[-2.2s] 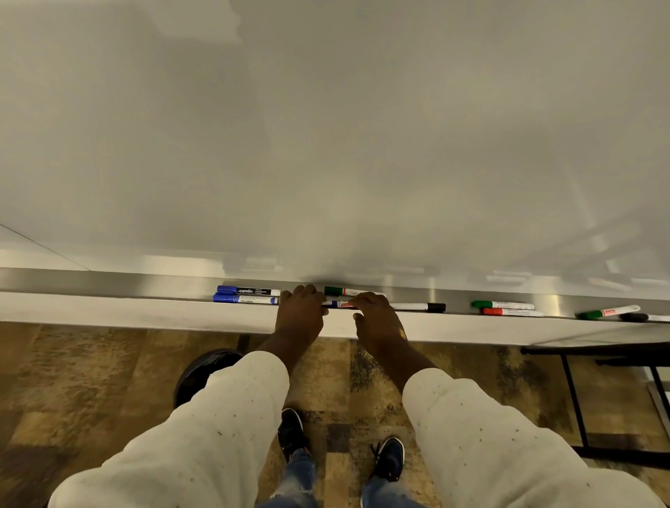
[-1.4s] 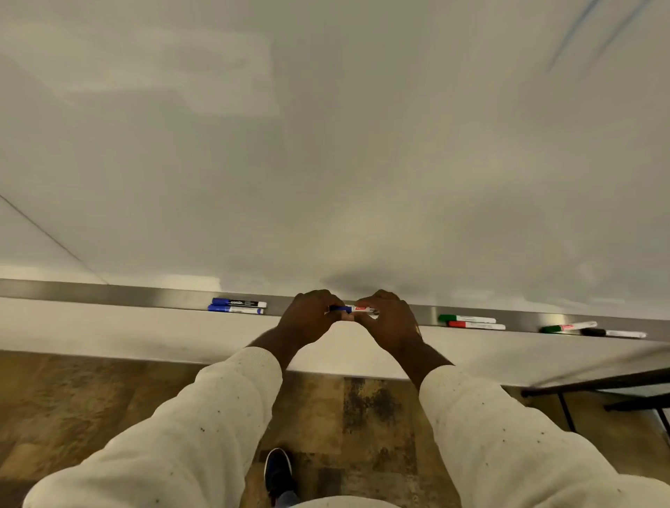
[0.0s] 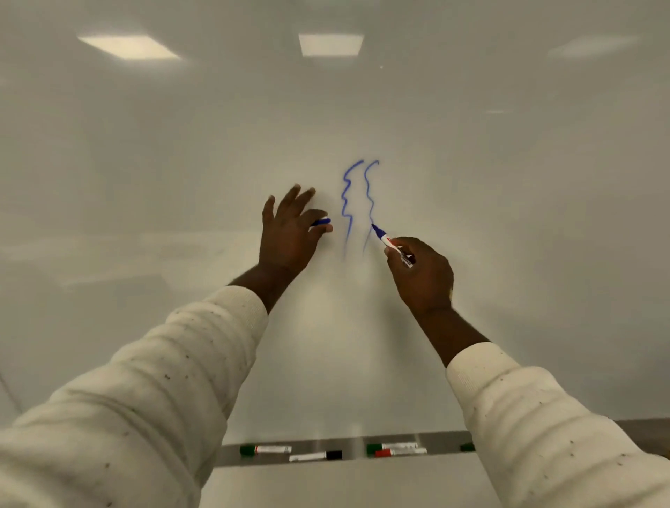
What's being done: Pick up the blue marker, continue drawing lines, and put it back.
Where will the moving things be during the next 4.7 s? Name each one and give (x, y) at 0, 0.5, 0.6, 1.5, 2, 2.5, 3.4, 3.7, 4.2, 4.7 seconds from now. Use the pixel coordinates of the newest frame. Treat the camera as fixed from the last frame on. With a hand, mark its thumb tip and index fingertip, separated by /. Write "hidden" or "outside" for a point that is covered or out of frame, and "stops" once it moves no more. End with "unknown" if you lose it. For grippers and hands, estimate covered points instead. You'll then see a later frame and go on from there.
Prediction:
blue-capped white marker with red label: (393, 245) (409, 188) (408, 183) (386, 280) (355, 334) (339, 374) (237, 452) (173, 482) outside outside
left hand: (324, 227)/(320, 219) (315, 185)/(310, 177) (315, 186)/(311, 177) (318, 226)/(313, 220) (319, 328)/(317, 322) (320, 376)/(319, 373) (224, 455)/(222, 453) (156, 495)/(155, 493) outside outside
right hand: (391, 250)/(394, 242) (408, 194)/(411, 181) (407, 191)/(410, 177) (384, 285)/(383, 275) (363, 340)/(362, 329) (349, 380)/(346, 371) (258, 448)/(249, 442) (192, 483)/(187, 472) outside outside

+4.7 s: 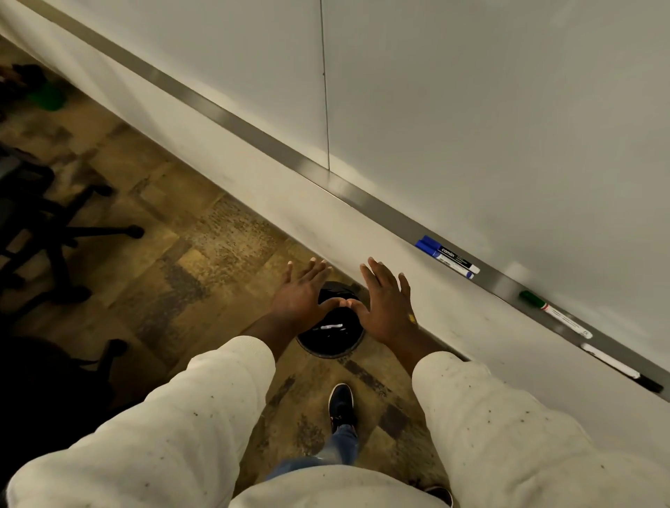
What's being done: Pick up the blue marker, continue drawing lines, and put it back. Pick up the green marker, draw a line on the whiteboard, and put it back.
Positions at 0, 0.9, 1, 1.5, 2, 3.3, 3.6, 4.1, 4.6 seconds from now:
green-capped white marker: (556, 314) (556, 314) (556, 314) (552, 315) (571, 316) outside hidden hidden hidden
left hand: (345, 298)/(330, 264) (521, 311)/(527, 278) (528, 314)/(537, 287) (531, 308)/(533, 304) (570, 317)/(573, 313) outside unknown
right hand: (352, 297)/(365, 265) (547, 322)/(562, 302) (564, 328)/(571, 307) (580, 341)/(576, 324) (594, 327)/(583, 315) outside unknown

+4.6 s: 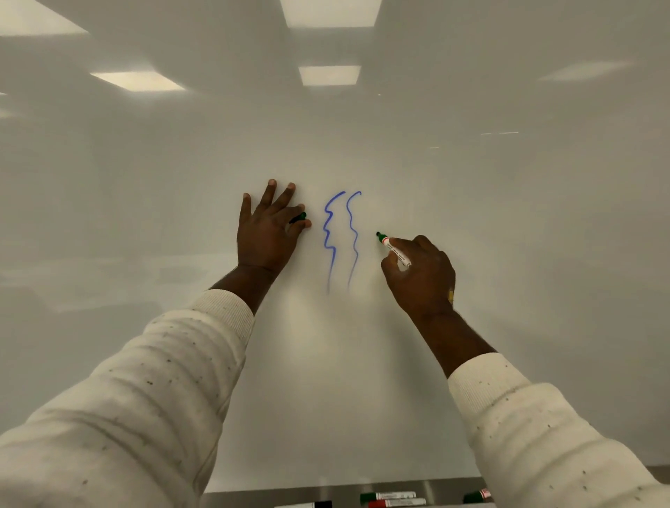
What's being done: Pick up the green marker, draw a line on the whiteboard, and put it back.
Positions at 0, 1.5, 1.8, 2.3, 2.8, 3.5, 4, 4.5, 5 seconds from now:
green-capped white marker: (394, 250) (315, 424) (276, 456) (178, 479) outside outside hidden hidden hidden
left hand: (303, 221)/(299, 209) (293, 443)/(288, 428) (260, 472)/(258, 460) (155, 493)/(158, 490) outside outside outside outside outside/(230, 497)
right hand: (392, 260)/(388, 244) (331, 427)/(324, 415) (292, 457)/(284, 446) (196, 479)/(185, 475) outside outside outside outside outside/(268, 483)

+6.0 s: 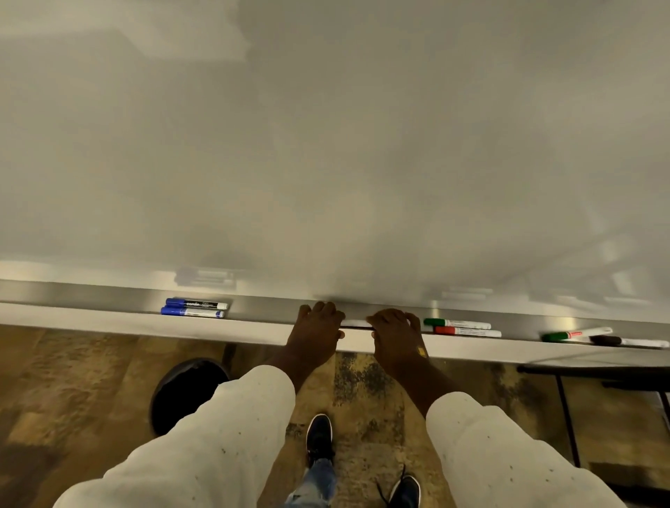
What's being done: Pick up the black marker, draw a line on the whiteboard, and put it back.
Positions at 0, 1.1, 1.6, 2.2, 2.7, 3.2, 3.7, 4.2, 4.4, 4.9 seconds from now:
black-capped white marker: (359, 324) (434, 342) (473, 351) (481, 373) (511, 375) outside hidden hidden hidden outside
left hand: (339, 332)/(338, 316) (408, 341)/(417, 324) (444, 353)/(445, 345) (452, 369)/(451, 358) (462, 365)/(452, 358) outside unknown
right hand: (376, 335)/(367, 315) (427, 350)/(430, 341) (500, 368)/(529, 325) (480, 392)/(468, 352) (498, 370)/(507, 362) outside unknown

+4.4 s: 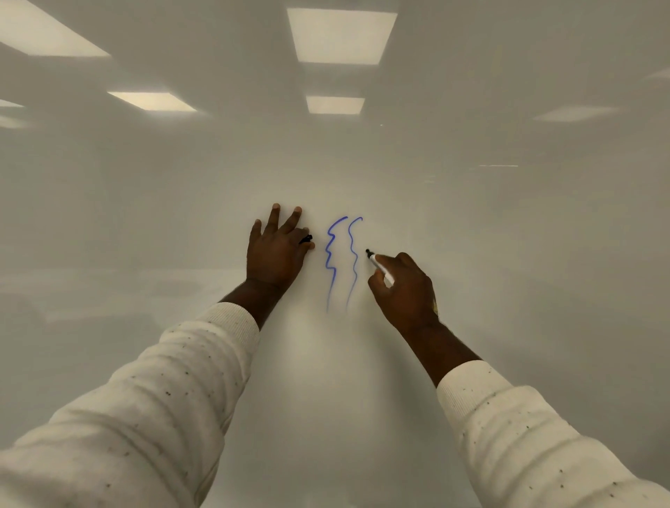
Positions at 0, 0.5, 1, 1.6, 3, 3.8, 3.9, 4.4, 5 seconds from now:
black-capped white marker: (380, 267) (377, 327) (349, 383) (294, 469) outside hidden hidden hidden hidden
left hand: (307, 244)/(303, 235) (311, 289)/(308, 281) (316, 385)/(310, 377) (277, 478)/(273, 467) outside outside outside outside outside
right hand: (380, 273)/(378, 257) (379, 334)/(371, 315) (366, 397)/(355, 379) (312, 480)/(304, 462) outside outside outside outside outside

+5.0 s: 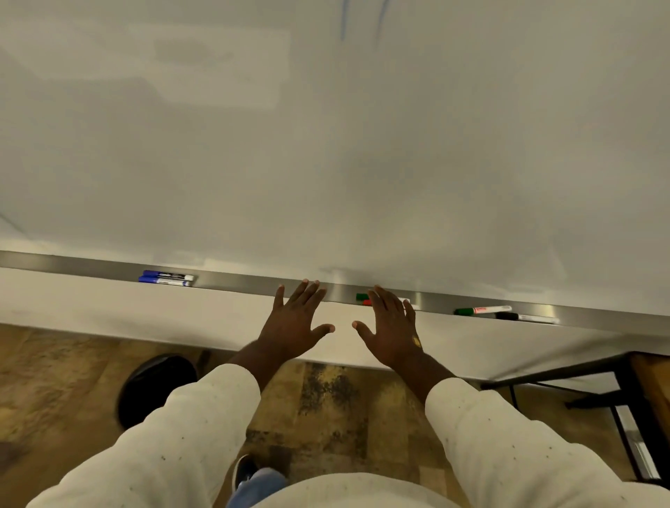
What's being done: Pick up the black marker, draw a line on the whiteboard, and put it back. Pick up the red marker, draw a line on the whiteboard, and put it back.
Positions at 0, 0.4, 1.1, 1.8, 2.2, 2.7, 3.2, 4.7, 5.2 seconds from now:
red-capped white marker: (370, 304) (370, 304) (388, 305) (389, 295) (406, 298) (422, 301) (407, 264) outside outside
left hand: (335, 323)/(324, 286) (361, 309)/(356, 295) (373, 302)/(373, 292) (377, 292)/(379, 290) (396, 298)/(397, 295) (407, 300)/(408, 305) (393, 264)/(388, 271) outside outside
right hand: (359, 320)/(374, 292) (397, 318)/(401, 303) (407, 312)/(408, 300) (397, 301)/(396, 290) (408, 301)/(403, 293) (430, 307)/(422, 304) (412, 266)/(407, 262) outside outside

